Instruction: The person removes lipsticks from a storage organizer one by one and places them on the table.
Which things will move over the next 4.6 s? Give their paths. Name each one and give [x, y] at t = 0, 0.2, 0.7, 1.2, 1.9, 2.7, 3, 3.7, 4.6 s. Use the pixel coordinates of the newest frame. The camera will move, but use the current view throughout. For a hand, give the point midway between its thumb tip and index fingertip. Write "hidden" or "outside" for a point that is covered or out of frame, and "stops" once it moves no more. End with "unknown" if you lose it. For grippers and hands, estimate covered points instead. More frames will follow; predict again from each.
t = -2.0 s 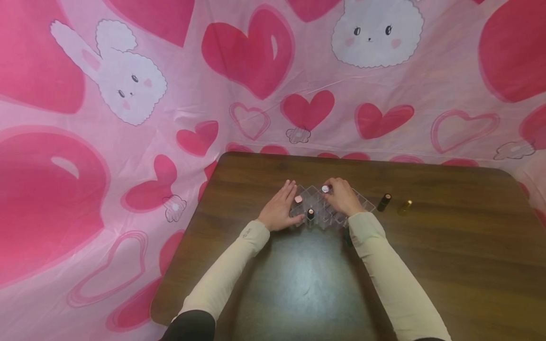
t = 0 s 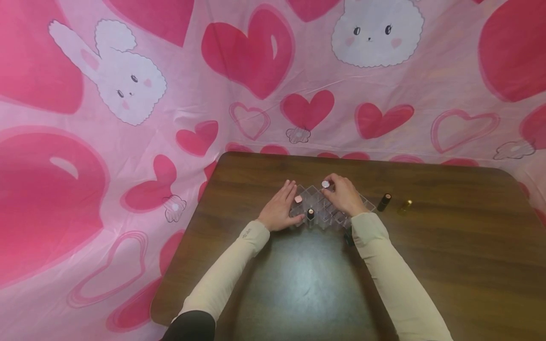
lipstick with shiny pink round top: [325, 188] [325, 187] [325, 185] [326, 184] [327, 184] [330, 183] [331, 182] [335, 181] [337, 182]
right hand: [325, 187] [325, 186] [325, 185] [325, 184] [327, 183] [330, 182] [331, 181] [335, 181] [336, 184]

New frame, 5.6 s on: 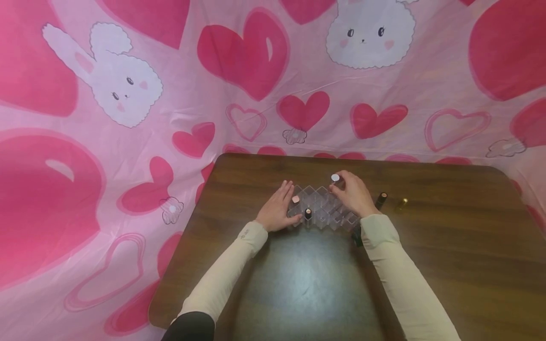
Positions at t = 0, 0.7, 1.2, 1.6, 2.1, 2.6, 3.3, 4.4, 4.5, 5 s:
lipstick with shiny pink round top: [334, 182] [340, 181] [347, 181] [357, 181] [367, 183] [379, 183] [396, 184] [418, 184] [420, 184] [426, 186]
right hand: [334, 184] [340, 182] [347, 182] [357, 182] [367, 184] [378, 184] [395, 184] [420, 183] [422, 183] [428, 185]

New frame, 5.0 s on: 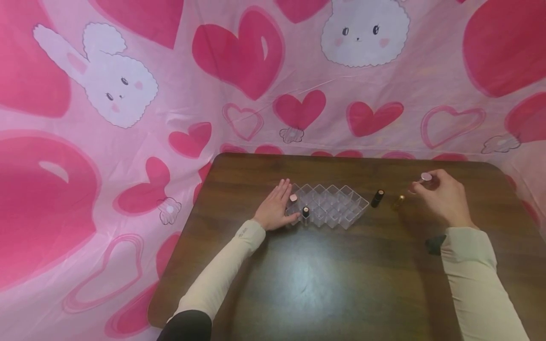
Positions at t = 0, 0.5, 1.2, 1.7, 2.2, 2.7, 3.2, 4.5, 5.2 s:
lipstick with shiny pink round top: [421, 183] [426, 186] [426, 191] [426, 194] [423, 198] [422, 201] stops
right hand: [424, 182] [428, 185] [428, 190] [429, 194] [426, 197] [425, 200] [426, 202] stops

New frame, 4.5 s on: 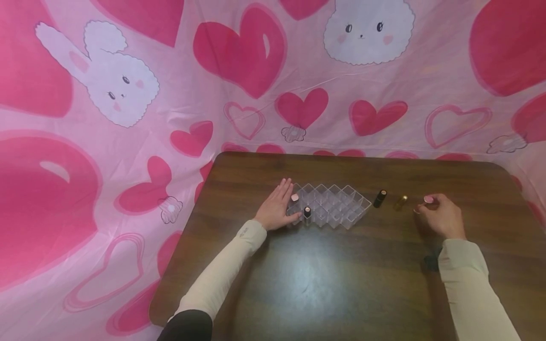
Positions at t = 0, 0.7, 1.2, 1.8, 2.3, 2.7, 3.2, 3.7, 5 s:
right hand: [427, 205] [426, 205] [426, 204] [432, 195] [434, 182] [410, 178] [371, 183] [338, 188] [296, 200]

